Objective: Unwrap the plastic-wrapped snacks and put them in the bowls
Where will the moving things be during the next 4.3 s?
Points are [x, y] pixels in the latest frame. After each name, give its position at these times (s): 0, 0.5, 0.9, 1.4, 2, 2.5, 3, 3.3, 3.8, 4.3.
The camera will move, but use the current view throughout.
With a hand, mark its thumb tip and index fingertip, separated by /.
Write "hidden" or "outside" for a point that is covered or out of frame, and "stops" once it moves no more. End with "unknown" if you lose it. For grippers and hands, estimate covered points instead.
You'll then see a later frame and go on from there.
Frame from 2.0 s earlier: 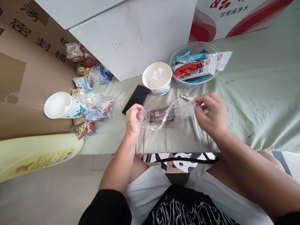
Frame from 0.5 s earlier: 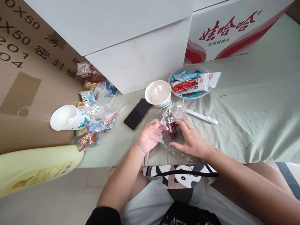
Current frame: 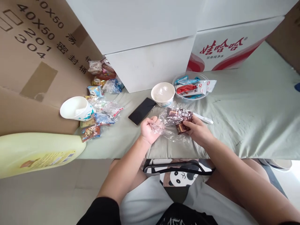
dark brown snack bars: [180, 119] [191, 78] [195, 76] stops
clear plastic wrap: [168, 127] [166, 122] [165, 128] [167, 124] [171, 125] [173, 126] [172, 122] [170, 122] [171, 120] [185, 137]
left hand: [155, 118]/[149, 125] [153, 116]/[147, 123] [154, 122]/[148, 128] [153, 116]/[150, 128] [156, 112]/[155, 117] [155, 119]/[147, 105] [146, 108]/[146, 113] [142, 109]/[140, 109] [148, 114]/[147, 112] [154, 115]/[149, 120]
right hand: [182, 120]/[181, 116] [197, 89]/[193, 77] [178, 130]/[181, 113] [179, 126]/[179, 113] [194, 117]/[192, 107] [202, 111]/[202, 105] [202, 109]/[200, 105] [201, 110]/[199, 112] [196, 115]/[193, 115] [209, 113]/[200, 126]

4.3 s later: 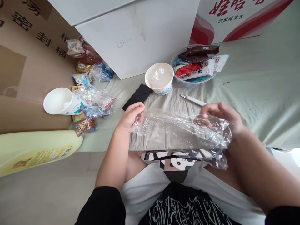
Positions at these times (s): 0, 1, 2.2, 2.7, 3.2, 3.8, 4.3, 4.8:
clear plastic wrap: [183, 133] [175, 119] [170, 124] [172, 118] [174, 118] [174, 115] [149, 74] [166, 71]
left hand: [147, 107]/[142, 113] [172, 119]/[172, 110] [158, 107]/[151, 117] [166, 116]/[166, 112] [156, 109]/[157, 114] [176, 122]/[172, 109] [145, 81]/[144, 79] [151, 71]/[156, 70]
right hand: [214, 104]/[201, 119] [177, 114]/[177, 112] [179, 113]/[185, 110] [177, 114]/[181, 111] [189, 108]/[185, 114] [174, 120]/[180, 123] [183, 114]/[179, 115] [185, 114]/[184, 117]

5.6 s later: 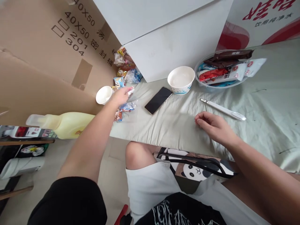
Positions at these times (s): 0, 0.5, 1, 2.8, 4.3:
red and silver snack packets: [129, 92] [177, 111] [184, 112] hidden [184, 113]
clear plastic wrap: [127, 92] [177, 109] [184, 110] hidden [187, 111]
white utility knife: [224, 109] [224, 109] [224, 109] [192, 113] [219, 100]
left hand: [128, 94]/[131, 91] [164, 104]/[165, 103] [181, 118]/[181, 98] unknown
right hand: [194, 120]/[195, 123] [191, 125]/[192, 109] [192, 119]/[189, 118] [197, 116]/[198, 125] [200, 117]/[197, 113]

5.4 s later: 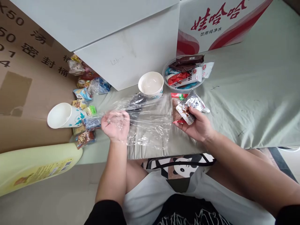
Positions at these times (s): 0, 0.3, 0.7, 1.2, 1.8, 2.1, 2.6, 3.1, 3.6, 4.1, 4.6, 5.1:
red and silver snack packets: [188, 108] [220, 85] [186, 77] stops
clear plastic wrap: [143, 122] [158, 127] [163, 127] [159, 138] [173, 132] [165, 129] [168, 121] [167, 122] [166, 118] [177, 137] [166, 162] [179, 134]
left hand: [104, 111]/[108, 118] [124, 111]/[126, 117] [136, 113]/[135, 120] [143, 121]/[142, 128] [154, 133]/[155, 111] [137, 109]/[139, 114] [143, 120]/[144, 116] [136, 116]/[135, 112] [138, 115]/[136, 112] [134, 116]/[131, 123] [158, 126]/[157, 127] [138, 113]/[154, 110]
right hand: [185, 107]/[181, 106] [195, 96]/[207, 73] [195, 85]/[191, 71] [171, 130]/[163, 112] [185, 100]/[185, 113] [186, 104]/[186, 106] [197, 98]/[195, 94] [198, 104]/[204, 91] [192, 109]/[189, 106] [210, 124]/[208, 145] [166, 156]/[168, 155] [183, 113]/[184, 118]

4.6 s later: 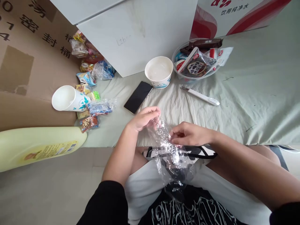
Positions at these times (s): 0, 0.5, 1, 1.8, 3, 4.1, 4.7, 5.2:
clear plastic wrap: [169, 150] [184, 124] [174, 114] [170, 110] [174, 119] [162, 64] [158, 70] [158, 70]
blue snack packets: [100, 108] [100, 108] [100, 108] [100, 108] [100, 108] [100, 108] [104, 106] [151, 110]
clear plastic wrap: [104, 106] [104, 106] [104, 106] [104, 106] [104, 106] [104, 106] [108, 105] [158, 104]
left hand: [163, 115]/[161, 116] [143, 98]/[160, 98] [168, 112]/[169, 109] [161, 113]/[161, 112] [156, 109]/[158, 118] [154, 71]/[158, 68] [115, 108]/[109, 100] [157, 112]/[151, 96]
right hand: [170, 144]/[172, 144] [191, 102]/[192, 107] [180, 107]/[182, 112] [184, 111]/[182, 111] [192, 104]/[184, 116] [185, 107]/[182, 111] [182, 110]/[182, 113] [174, 120]/[174, 111]

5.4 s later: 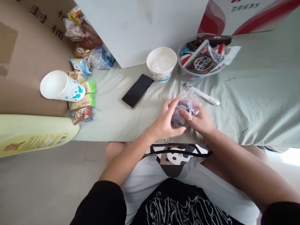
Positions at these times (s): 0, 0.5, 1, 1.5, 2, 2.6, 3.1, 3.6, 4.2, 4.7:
blue snack packets: [180, 116] [174, 103] [166, 97] [157, 90] [171, 100] [176, 102] [177, 102] [175, 105] [180, 106] [182, 107]
clear plastic wrap: [186, 109] [174, 104] [166, 96] [159, 89] [170, 99] [177, 104] [179, 105] [167, 126] [170, 122] [167, 124]
white utility knife: [202, 94] [202, 94] [200, 94] [184, 101] [207, 86] stops
left hand: [186, 127]/[180, 99] [172, 107]/[170, 97] unknown
right hand: [177, 110]/[177, 104] [176, 117]/[168, 110] [204, 100]/[204, 98] [189, 107]/[185, 113] [193, 105]/[190, 95] [207, 103]/[204, 101] [206, 101]/[199, 103] [178, 118]/[177, 117] [175, 117]/[177, 98] [176, 114]/[178, 100]

